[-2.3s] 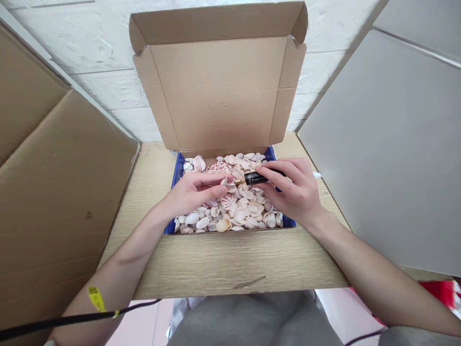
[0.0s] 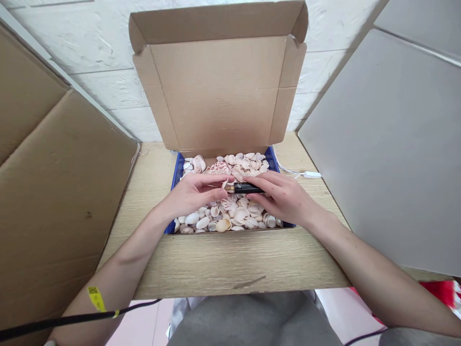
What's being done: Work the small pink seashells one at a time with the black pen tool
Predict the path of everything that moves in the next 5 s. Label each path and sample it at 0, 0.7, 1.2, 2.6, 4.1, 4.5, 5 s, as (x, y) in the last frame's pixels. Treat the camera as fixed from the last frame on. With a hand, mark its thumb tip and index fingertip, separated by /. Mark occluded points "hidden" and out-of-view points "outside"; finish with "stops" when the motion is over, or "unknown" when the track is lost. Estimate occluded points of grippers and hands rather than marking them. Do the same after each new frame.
black rotary pen tool: (249, 188) (257, 176) stops
small pale pink seashell: (225, 185) (220, 176) (219, 174) (221, 177) stops
left hand: (232, 194)/(236, 178) (229, 183)/(228, 173) (228, 180)/(228, 172) (229, 183)/(231, 172) (229, 186)/(233, 176) (228, 184)/(230, 173) (229, 183)/(231, 175)
right hand: (250, 195)/(243, 180) (258, 181)/(252, 169) (255, 183)/(251, 169) (254, 184)/(254, 171) (256, 181)/(259, 176) (254, 182)/(256, 174) (256, 184)/(253, 173)

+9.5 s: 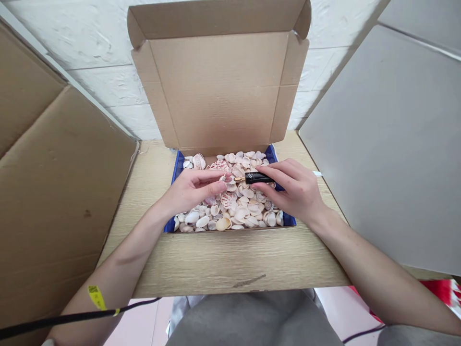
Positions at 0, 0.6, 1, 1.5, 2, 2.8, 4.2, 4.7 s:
black rotary pen tool: (259, 178) (256, 181) (251, 183) (250, 185) (250, 184) (251, 183) (256, 175) (258, 172)
left hand: (229, 184)/(232, 176) (229, 189)/(231, 177) (229, 190)/(233, 178) (231, 192)/(234, 179) (229, 188)/(233, 180) (232, 193)/(234, 172) (226, 181)/(227, 162) (226, 185)/(232, 166)
right hand: (253, 184)/(257, 170) (251, 190)/(250, 174) (252, 190)/(245, 172) (249, 192)/(244, 177) (251, 191)/(245, 177) (252, 190)/(245, 174) (256, 182)/(252, 169) (260, 178)/(256, 165)

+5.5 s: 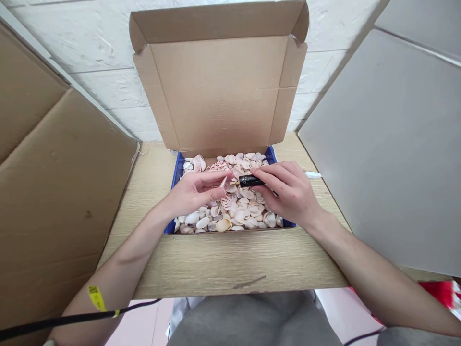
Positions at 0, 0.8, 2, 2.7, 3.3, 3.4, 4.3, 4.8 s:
black rotary pen tool: (253, 181) (258, 175) (260, 173) (260, 176) (261, 176) (260, 179) (260, 174) (258, 178)
right hand: (256, 184)/(252, 173) (259, 181)/(256, 168) (262, 176)/(257, 167) (260, 180)/(258, 169) (260, 179)/(257, 169) (258, 182)/(257, 173) (262, 177)/(256, 167) (258, 183)/(256, 171)

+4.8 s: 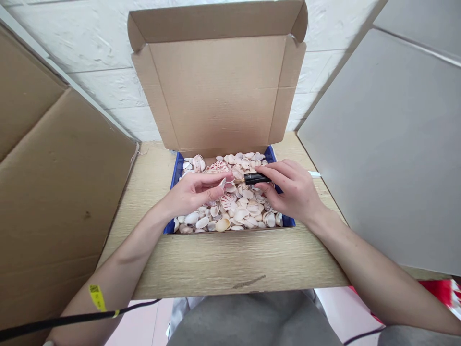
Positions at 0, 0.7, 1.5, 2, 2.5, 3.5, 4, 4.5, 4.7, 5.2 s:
black rotary pen tool: (258, 178) (258, 176) (259, 177) (253, 181) (254, 180) (250, 187) (252, 181) (250, 184) (250, 183) (253, 181)
left hand: (229, 190)/(236, 175) (230, 191)/(237, 176) (229, 191)/(236, 175) (231, 194)/(236, 177) (231, 199)/(238, 179) (231, 198)/(234, 169) (230, 191)/(232, 167) (231, 189)/(230, 175) (231, 188)/(231, 174) (231, 183)/(231, 174)
right hand: (258, 182)/(256, 170) (262, 177)/(257, 169) (258, 182)/(257, 171) (255, 185)/(253, 174) (260, 181)/(255, 173) (249, 194)/(247, 181) (251, 187)/(249, 175) (249, 190)/(247, 178) (249, 191)/(248, 178) (253, 186)/(252, 175)

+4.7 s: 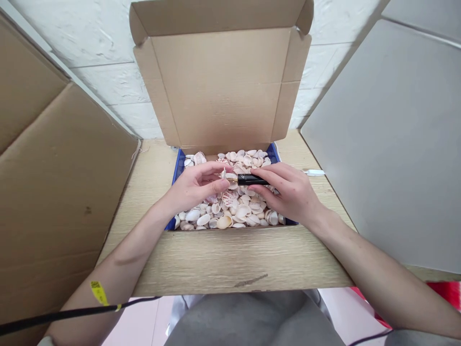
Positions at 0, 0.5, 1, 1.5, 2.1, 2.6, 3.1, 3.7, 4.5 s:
black rotary pen tool: (252, 180) (255, 177) (260, 171) (262, 169) (262, 171) (261, 175) (261, 173) (260, 171) (261, 176)
small pale pink seashell: (223, 174) (223, 174) (221, 180) (222, 180) (228, 182) (222, 181) (223, 185) (222, 184) (224, 180)
left hand: (233, 184)/(233, 171) (233, 179)/(233, 171) (225, 169)/(233, 167) (224, 174)/(235, 169) (232, 187)/(238, 177) (225, 181)/(234, 170) (227, 181)/(233, 189) (226, 175)/(233, 186) (230, 185)/(236, 177)
right hand: (251, 188)/(250, 174) (255, 183)/(254, 171) (260, 177)/(258, 165) (262, 174)/(258, 161) (268, 172)/(263, 162) (257, 179)/(257, 168) (264, 175)/(260, 169) (263, 175)/(261, 166) (258, 179)/(258, 170)

